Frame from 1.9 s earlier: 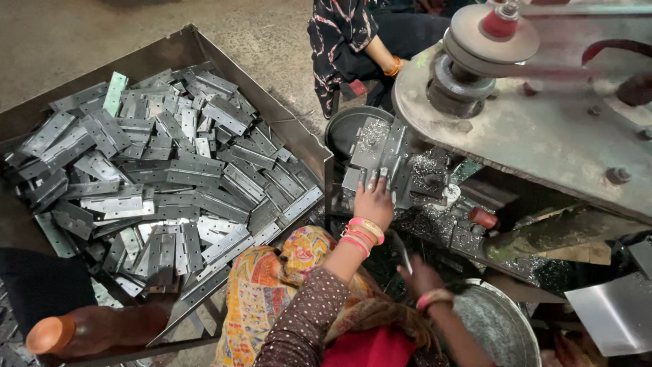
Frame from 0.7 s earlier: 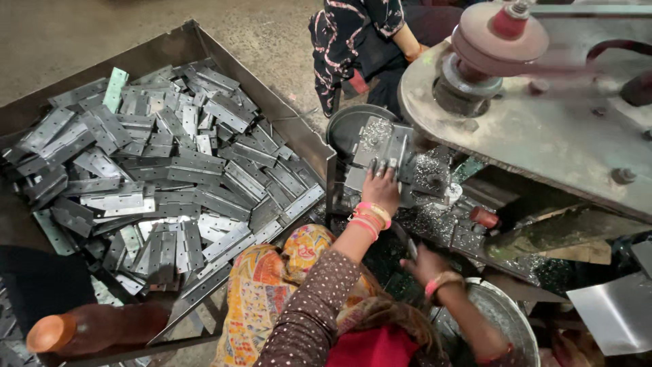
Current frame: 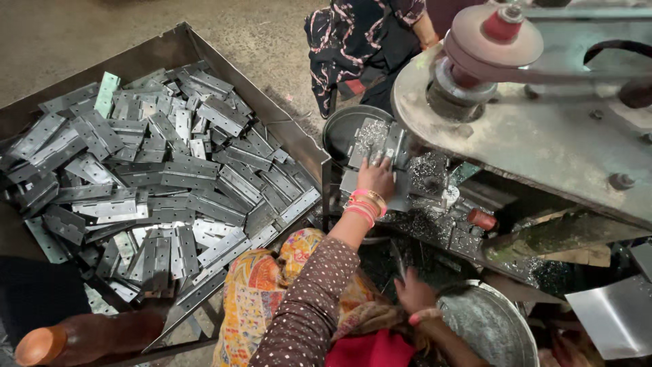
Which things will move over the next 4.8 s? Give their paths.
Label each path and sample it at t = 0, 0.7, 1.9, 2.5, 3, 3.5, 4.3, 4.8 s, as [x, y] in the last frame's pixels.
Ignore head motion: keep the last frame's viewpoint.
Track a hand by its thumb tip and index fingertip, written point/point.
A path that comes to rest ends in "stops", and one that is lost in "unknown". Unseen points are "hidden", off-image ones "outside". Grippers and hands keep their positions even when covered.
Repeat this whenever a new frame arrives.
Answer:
metal drill press lever: [398, 261] [410, 257] [398, 258] [399, 256] [401, 244] [399, 254] [401, 248] [400, 247]
steel hinge: [389, 151] [390, 188] [392, 168] [390, 163] [390, 161] [389, 162] [390, 158] [384, 156]
left hand: [389, 175]/[388, 170] [385, 225]/[385, 215] [390, 205]/[383, 194] [388, 194]/[385, 184] [392, 188]/[385, 187] [388, 196]/[383, 194] [393, 194]/[390, 186] [391, 194]/[390, 190]
right hand: [397, 276]/[410, 271] [414, 247]/[431, 236] [394, 272]/[409, 261] stops

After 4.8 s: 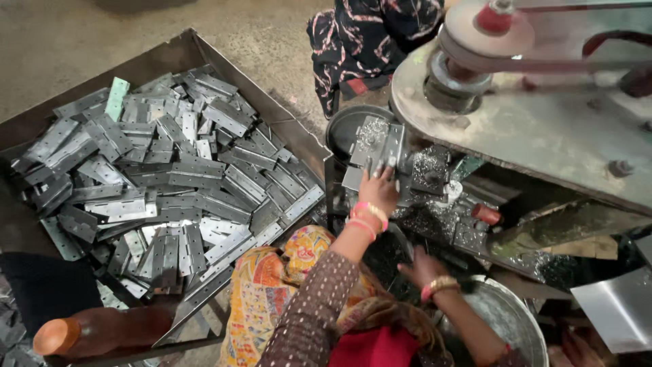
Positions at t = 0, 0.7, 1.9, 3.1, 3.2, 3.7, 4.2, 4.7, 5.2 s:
metal drill press lever: [404, 244] [425, 247] [410, 244] [402, 255] [404, 244] [404, 258] [403, 256] [402, 262] [406, 241]
steel hinge: [386, 153] [345, 171] hidden hidden hidden hidden hidden hidden hidden
steel hinge: hidden hidden [353, 170] [393, 165] [395, 161] [394, 159] [392, 155] [391, 148] [393, 170]
left hand: [394, 191]/[393, 187] [335, 194]/[336, 186] [338, 194]/[337, 188] [390, 197]/[385, 191] [392, 199]/[387, 193] [388, 195]/[386, 184] [395, 192]/[393, 188] [395, 173]/[391, 170] [392, 218]/[391, 206]
right hand: [400, 268]/[416, 258] [412, 261]/[432, 255] [404, 262]/[422, 256] [398, 272]/[414, 262] [401, 268]/[420, 252] [397, 273]/[413, 261] [398, 275]/[412, 263] [400, 274]/[413, 265] [411, 248]/[429, 235]

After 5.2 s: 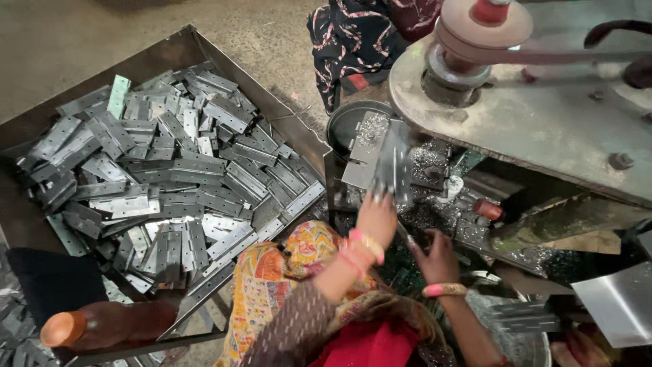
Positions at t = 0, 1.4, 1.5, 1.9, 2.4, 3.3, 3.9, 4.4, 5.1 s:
metal drill press lever: [406, 236] [406, 252] [404, 254] [409, 238] [406, 255] [406, 249] [410, 244] [429, 245] [439, 244]
steel hinge: [393, 165] [394, 160] [393, 159] [394, 156] [393, 154] [390, 143] [393, 144] [349, 159] hidden
left hand: [393, 213]/[391, 202] [394, 190]/[389, 178] [392, 188]/[388, 178] [391, 187]/[387, 181] [388, 196]/[386, 190] [392, 176]/[390, 175] [394, 176]/[393, 172] [353, 198]/[358, 190] [228, 199]/[229, 192]
right hand: [412, 243]/[430, 230] [402, 261]/[417, 250] [400, 266]/[414, 260] [400, 263]/[418, 249] [400, 268]/[413, 252] [405, 265]/[420, 256] [405, 262]/[422, 253] [414, 256]/[431, 250] [424, 258]/[438, 247]

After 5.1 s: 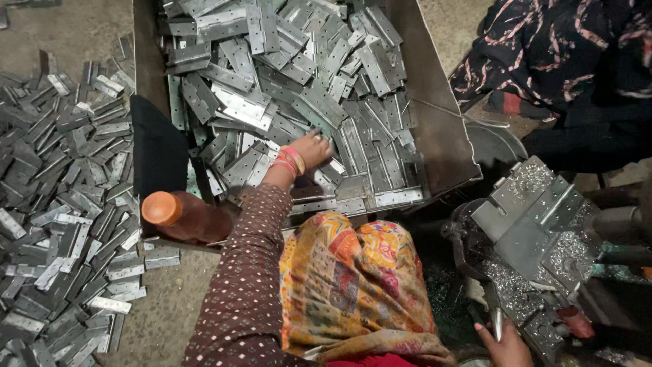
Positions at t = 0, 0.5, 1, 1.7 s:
metal drill press lever: [496, 318] [481, 311] [472, 300] [458, 304]
steel hinge: [322, 145] [346, 175] [490, 213] [527, 215]
left hand: [328, 153]/[331, 146] [340, 175]/[348, 167] [474, 226]/[485, 201] [501, 247]/[501, 231]
right hand: [473, 321]/[491, 318] [465, 318]/[486, 312] [456, 311]/[474, 316] [449, 313]/[463, 309]

